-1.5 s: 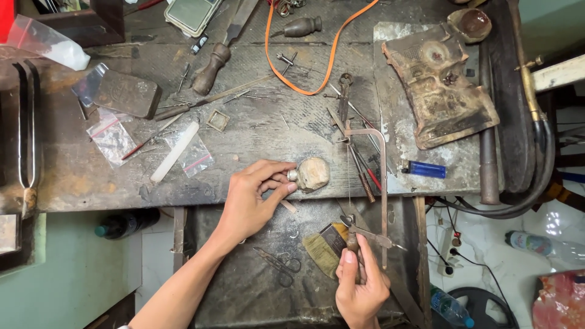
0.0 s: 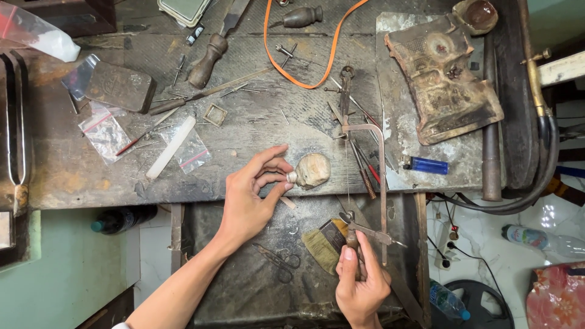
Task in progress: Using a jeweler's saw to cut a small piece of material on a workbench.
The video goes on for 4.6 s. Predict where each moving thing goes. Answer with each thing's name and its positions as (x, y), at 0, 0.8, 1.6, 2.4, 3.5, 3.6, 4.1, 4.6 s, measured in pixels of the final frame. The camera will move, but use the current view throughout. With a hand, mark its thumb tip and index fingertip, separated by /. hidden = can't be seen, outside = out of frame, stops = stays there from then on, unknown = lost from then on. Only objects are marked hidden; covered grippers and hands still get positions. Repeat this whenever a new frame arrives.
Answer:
jeweler's saw: (367, 194) (367, 194) (368, 192) (349, 196) (352, 206) (355, 201) (354, 198) (323, 191)
small silver ring: (292, 177) (292, 176) (279, 172) (279, 172) (279, 172) (279, 172) (302, 169) (297, 176)
white wax stick: (171, 147) (171, 147) (171, 147) (209, 153) (178, 128) (162, 139) stops
left hand: (288, 183)/(288, 148) (291, 183)/(285, 147) (291, 197)/(276, 206) (207, 174)/(200, 156) (199, 150)/(178, 128) (250, 171)/(243, 150) (301, 175)/(304, 164) (293, 181)/(296, 180)
right hand: (349, 251)/(359, 234) (349, 251)/(358, 233) (351, 250)/(360, 233) (336, 265)/(339, 246) (347, 267)/(349, 252) (347, 265)/(351, 249) (343, 265)/(355, 243) (316, 250)/(340, 218)

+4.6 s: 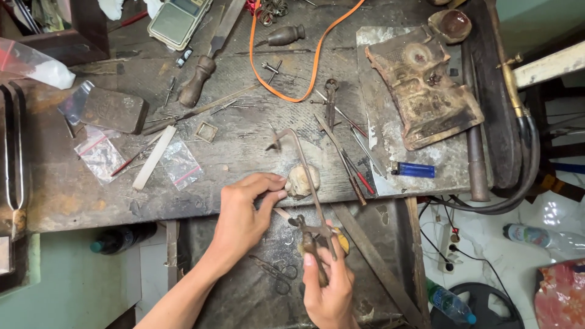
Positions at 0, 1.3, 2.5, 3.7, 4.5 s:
jeweler's saw: (313, 199) (309, 202) (310, 201) (310, 191) (314, 214)
right hand: (308, 258)/(331, 225) (304, 260)/(308, 239) (308, 261)/(310, 238) (308, 252)/(307, 228) (311, 278)/(313, 254)

